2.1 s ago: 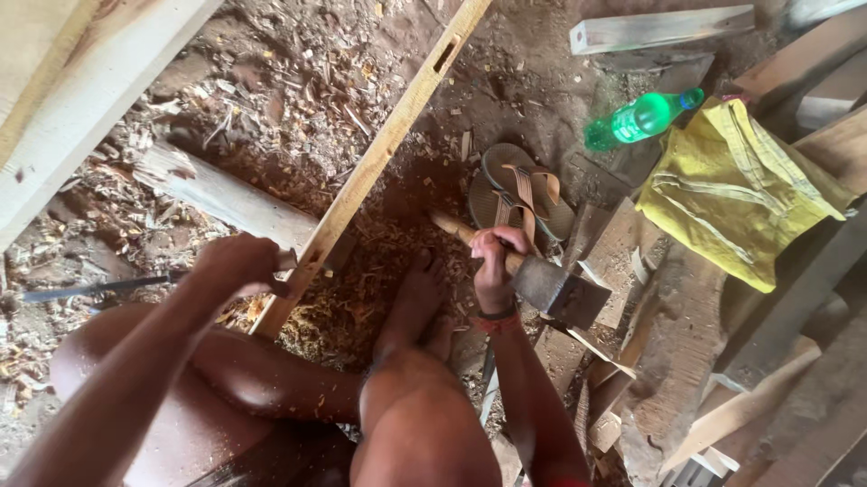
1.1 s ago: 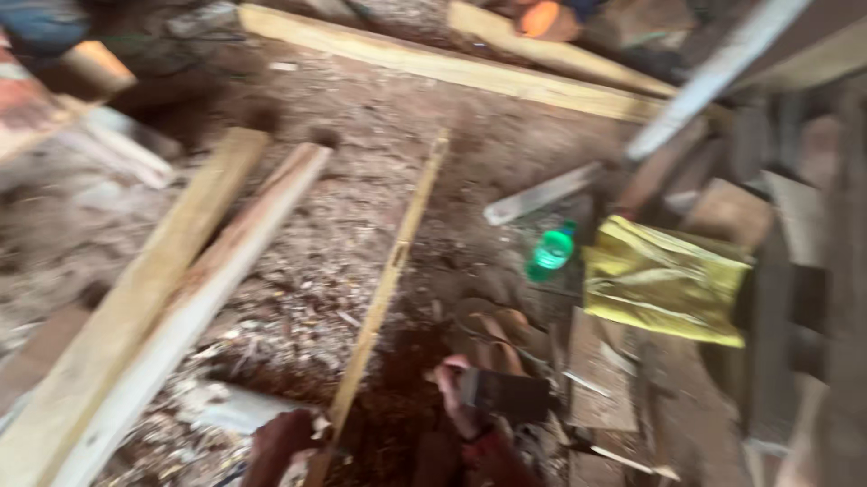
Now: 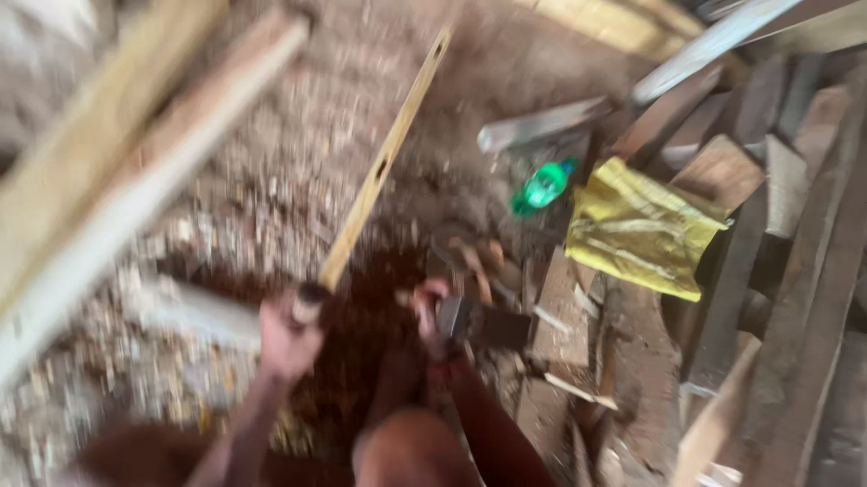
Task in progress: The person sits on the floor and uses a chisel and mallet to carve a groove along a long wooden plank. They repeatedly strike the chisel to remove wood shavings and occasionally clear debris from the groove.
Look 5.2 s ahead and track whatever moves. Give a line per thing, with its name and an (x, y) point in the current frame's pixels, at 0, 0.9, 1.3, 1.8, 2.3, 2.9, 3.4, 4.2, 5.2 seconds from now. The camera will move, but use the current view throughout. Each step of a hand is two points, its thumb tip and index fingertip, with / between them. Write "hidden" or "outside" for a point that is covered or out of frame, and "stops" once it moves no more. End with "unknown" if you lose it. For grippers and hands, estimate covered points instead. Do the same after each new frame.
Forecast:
narrow chisel with wooden handle: (308, 306) (296, 301) (300, 319) (326, 338) (332, 321) (324, 284) (297, 328) (309, 328) (261, 431)
iron adze-hammer with wooden handle: (461, 318) (475, 304) (480, 309) (467, 313) (534, 250) (469, 227) (351, 311) (475, 144) (466, 251)
left hand: (326, 302)/(327, 296) (326, 289)/(315, 303) (326, 314)/(316, 323) (343, 359)/(350, 331) (327, 299)/(344, 306) (322, 264)/(338, 257) (330, 337)/(334, 315) (329, 333)/(327, 321) (304, 435)/(282, 377)
right hand: (418, 293)/(419, 293) (435, 285)/(440, 283) (441, 290)/(444, 287) (427, 297)/(431, 299) (489, 241)/(489, 236) (449, 278)/(452, 279) (405, 317)/(391, 308) (594, 255)/(581, 218) (432, 245)/(435, 248)

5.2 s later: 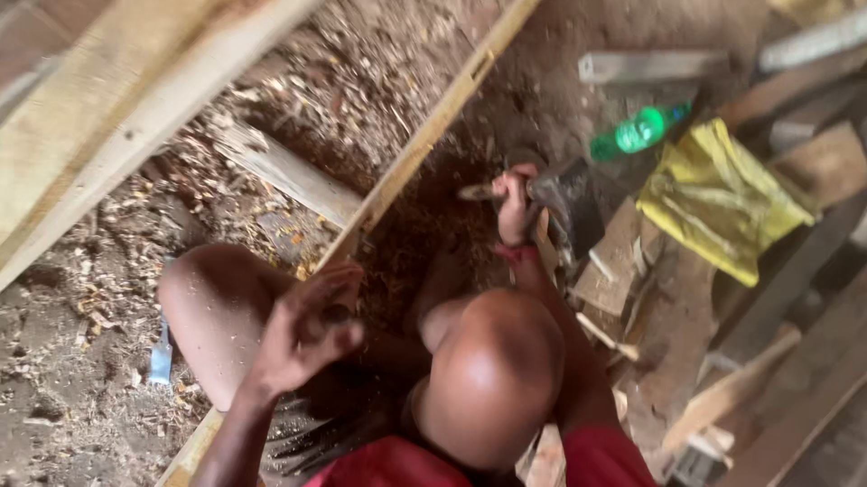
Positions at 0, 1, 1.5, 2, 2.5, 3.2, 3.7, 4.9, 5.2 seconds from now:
narrow chisel with wooden handle: (339, 300) (337, 284) (349, 237) (337, 282) (332, 259) (291, 267) (392, 205) (356, 130) (363, 170)
iron adze-hammer with wooden handle: (545, 191) (528, 199) (520, 190) (525, 188) (517, 181) (525, 184) (529, 186) (524, 176) (523, 187)
left hand: (375, 314)/(362, 259) (353, 297)/(351, 290) (381, 233)/(384, 214) (348, 294)/(367, 263) (354, 262)/(358, 246) (293, 270)/(279, 230) (415, 208)/(420, 204) (382, 131)/(378, 154) (391, 168)/(378, 171)
right hand: (511, 176)/(513, 180) (491, 176)/(493, 175) (479, 167)/(479, 173) (486, 169)/(486, 174) (483, 154)/(482, 161) (483, 169)/(485, 170) (494, 171)/(490, 176) (489, 157)/(490, 161) (483, 166)/(484, 171)

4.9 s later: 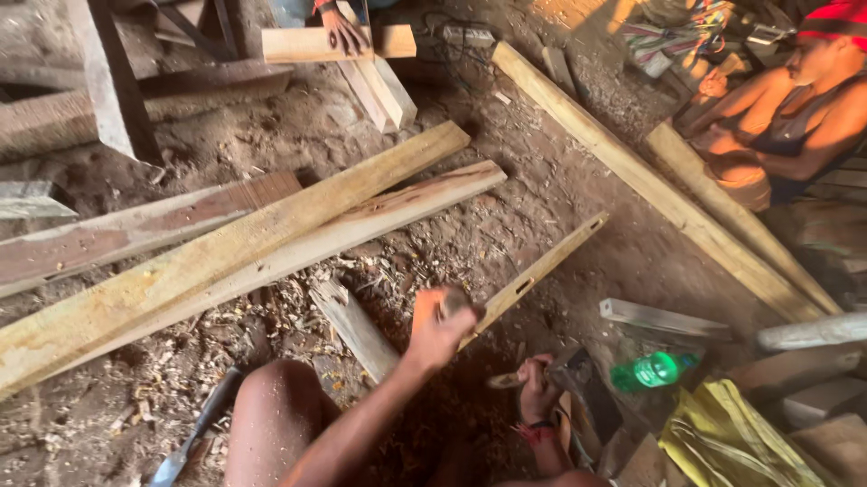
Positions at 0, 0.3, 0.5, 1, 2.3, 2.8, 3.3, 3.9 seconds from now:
narrow chisel with wooden handle: (450, 306) (436, 338) (456, 346) (409, 367) (379, 368) (441, 367) (435, 393) (354, 448)
iron adze-hammer with wooden handle: (562, 376) (560, 386) (559, 389) (561, 397) (559, 404) (547, 410) (525, 401) (540, 437)
left hand: (469, 311)/(459, 327) (459, 341)/(446, 341) (464, 363)/(459, 337) (413, 373)/(423, 367) (402, 369)/(408, 362) (455, 380)/(453, 381) (459, 409)/(461, 400) (369, 459)/(371, 432)
right hand: (534, 353)/(534, 357) (527, 359)/(527, 364) (527, 363)/(529, 365) (525, 370)/(529, 367) (523, 380)/(527, 384) (505, 379)/(510, 384) (516, 401)/(516, 406) (515, 435)/(520, 428)

